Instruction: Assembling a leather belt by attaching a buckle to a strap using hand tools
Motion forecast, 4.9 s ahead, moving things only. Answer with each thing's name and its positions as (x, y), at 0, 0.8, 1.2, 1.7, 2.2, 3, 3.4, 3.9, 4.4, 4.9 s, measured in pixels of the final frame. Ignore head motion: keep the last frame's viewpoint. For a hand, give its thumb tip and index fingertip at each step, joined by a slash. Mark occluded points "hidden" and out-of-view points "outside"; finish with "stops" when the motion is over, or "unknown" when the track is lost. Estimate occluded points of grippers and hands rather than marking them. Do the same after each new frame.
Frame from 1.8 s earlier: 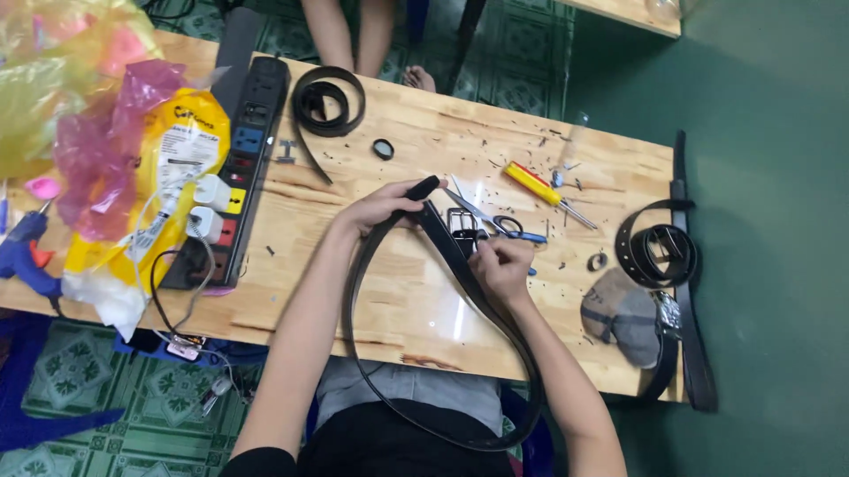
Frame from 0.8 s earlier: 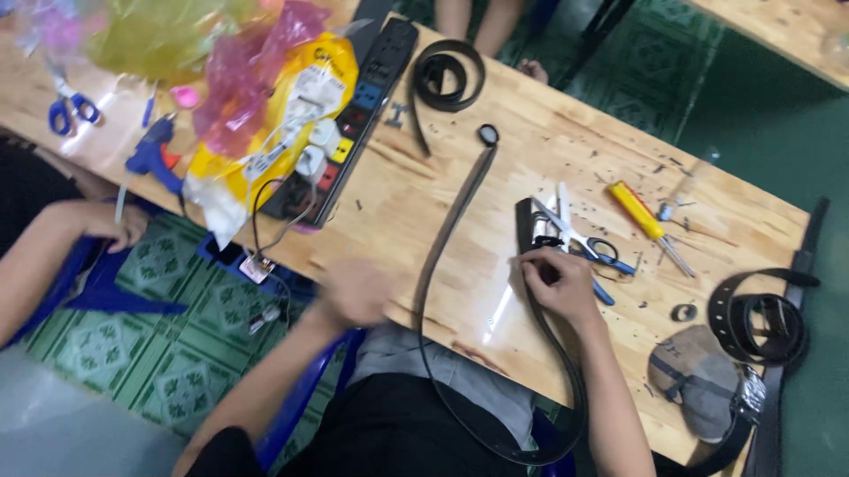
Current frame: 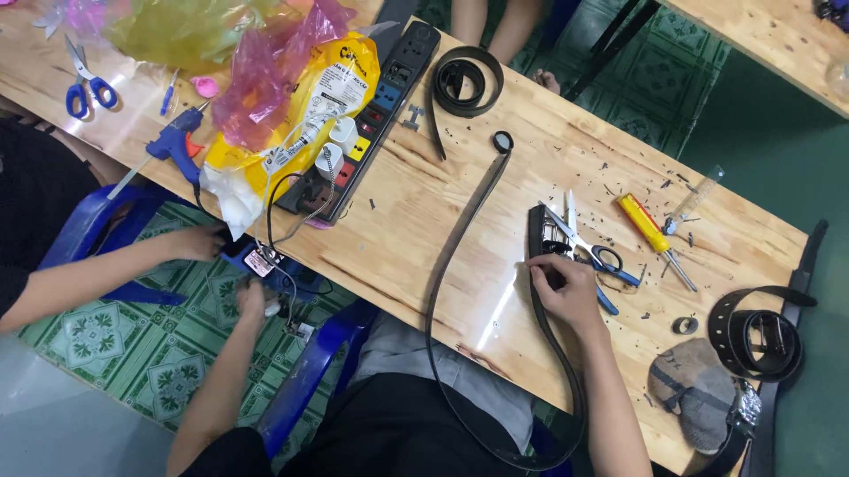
long black leather belt strap: (531, 464) (511, 463) (493, 453) (496, 450) (517, 466) (526, 471) (553, 452) (507, 458) (526, 454) (489, 426)
blue bag with keychains: (269, 266) (264, 256) (291, 265) hidden hidden hidden hidden hidden hidden hidden
left hand: (263, 273)/(255, 275) (266, 254)/(260, 256) (263, 234)/(272, 244) (281, 247)/(280, 251) (307, 329)/(284, 333) (576, 208)/(592, 183) (556, 194)/(562, 185) (545, 195)/(541, 184) (534, 196)/(534, 171) (530, 172)/(528, 166)
right hand: (535, 265)/(528, 264) (536, 268)/(528, 266) (534, 264)/(526, 262) (533, 262)/(526, 258) (557, 267)/(544, 266) (556, 266)/(537, 275) (567, 270)/(587, 239) (579, 258)/(586, 252) stops

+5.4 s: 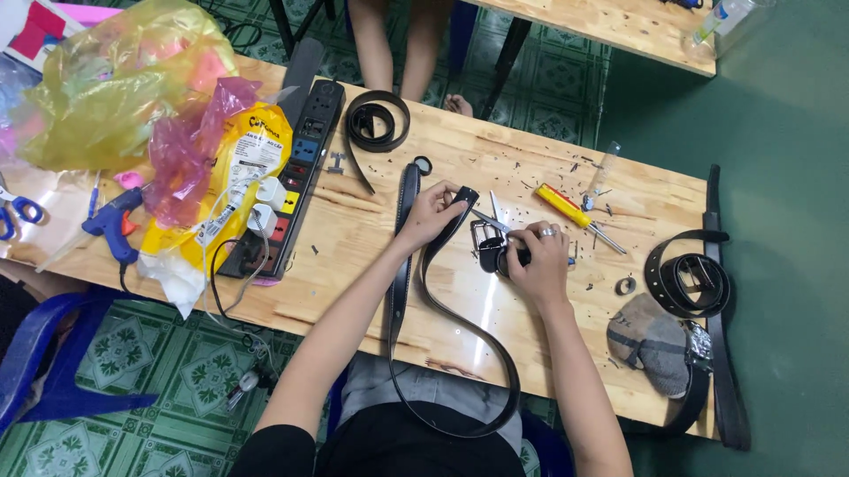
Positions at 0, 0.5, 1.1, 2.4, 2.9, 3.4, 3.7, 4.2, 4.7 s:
black-handled scissors: (507, 231) (508, 232) (506, 233) (537, 223) (530, 227) (491, 241) stops
left hand: (462, 203)/(462, 192) (460, 198)/(460, 187) (461, 198)/(462, 187) (455, 194)/(457, 186) (449, 186)/(447, 178) (453, 185)/(463, 183) (457, 187)/(467, 185) stops
right hand: (510, 245)/(512, 237) (515, 250)/(527, 236) (511, 259)/(523, 232) (533, 241)/(537, 232) (527, 241)/(516, 248) (511, 265)/(486, 278) (502, 262)/(478, 279) (500, 258)/(476, 275) (500, 256)/(477, 272)

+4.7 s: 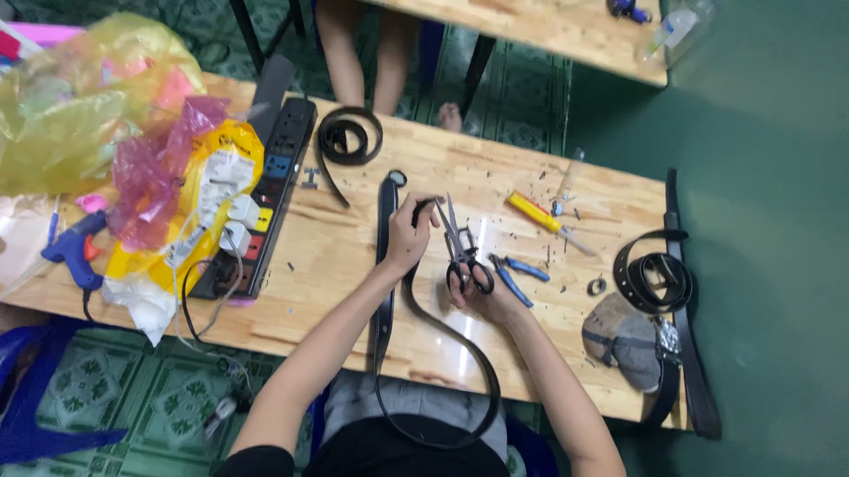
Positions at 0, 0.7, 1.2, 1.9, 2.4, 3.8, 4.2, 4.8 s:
left hand: (427, 197)/(439, 200) (431, 201)/(438, 205) (425, 196)/(433, 202) (416, 193)/(426, 194) (414, 192)/(424, 190) (424, 195)/(434, 195) stops
right hand: (474, 263)/(453, 280) (459, 263)/(447, 284) (454, 266)/(451, 285) (463, 264)/(455, 285) stops

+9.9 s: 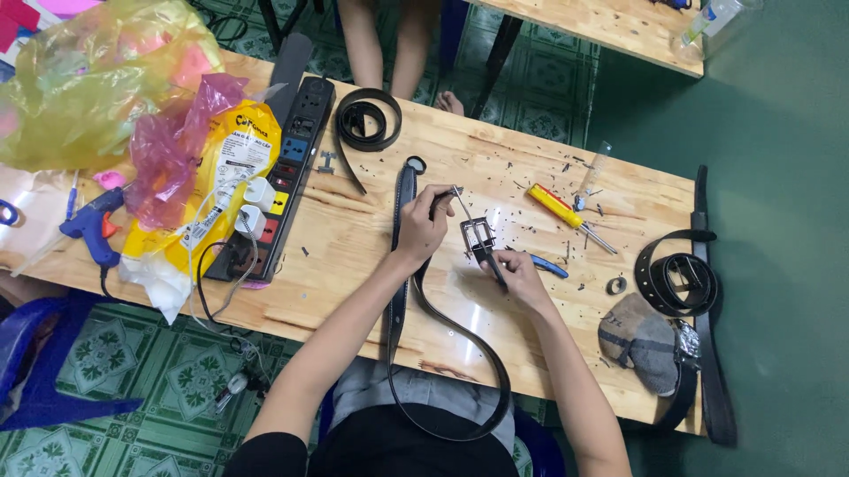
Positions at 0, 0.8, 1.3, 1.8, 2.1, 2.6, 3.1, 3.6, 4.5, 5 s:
black-handled scissors: (482, 244) (494, 234) (493, 231) (504, 226) (503, 227) (506, 226) (530, 220) (523, 221) stops
left hand: (447, 192)/(454, 192) (437, 185)/(443, 189) (433, 186)/(440, 173) (435, 188)/(445, 178) (435, 188)/(444, 181) (432, 188)/(428, 168) (433, 189)/(436, 177) stops
right hand: (482, 263)/(490, 276) (486, 255)/(494, 269) (488, 253)/(495, 267) (493, 247)/(499, 265) (494, 248)/(500, 262) (501, 248)/(505, 259) (517, 244)/(514, 242) (529, 240)/(543, 238) (525, 241)/(531, 238) (530, 240)/(542, 236)

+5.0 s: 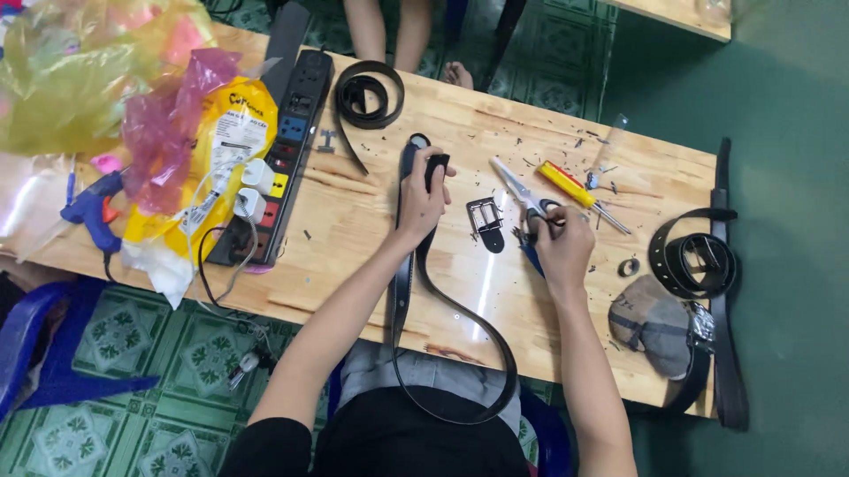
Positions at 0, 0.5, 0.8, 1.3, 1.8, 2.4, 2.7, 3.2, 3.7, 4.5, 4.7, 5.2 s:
black-handled scissors: (528, 199) (521, 199) (483, 218) (496, 210) (496, 206) (499, 202) (502, 204) (495, 209) (506, 206) (509, 200) (514, 199) (524, 206)
left hand: (437, 167)/(442, 153) (446, 166)/(457, 159) (441, 162)/(460, 159) (443, 160)/(460, 161) (449, 161)/(463, 162) (445, 160)/(459, 157) (444, 160)/(454, 158) (451, 164)/(439, 145) (448, 161)/(432, 147) (454, 165)/(441, 155) stops
right hand: (538, 219)/(550, 215) (507, 224)/(503, 220) (481, 246)/(477, 248) (505, 233)/(521, 226) (504, 226)/(520, 221) (506, 227)/(521, 220) (508, 226)/(524, 218) (506, 228)/(519, 222) (515, 225)/(529, 216) (516, 224)/(531, 215) (519, 223)/(535, 213) (531, 226)/(544, 223)

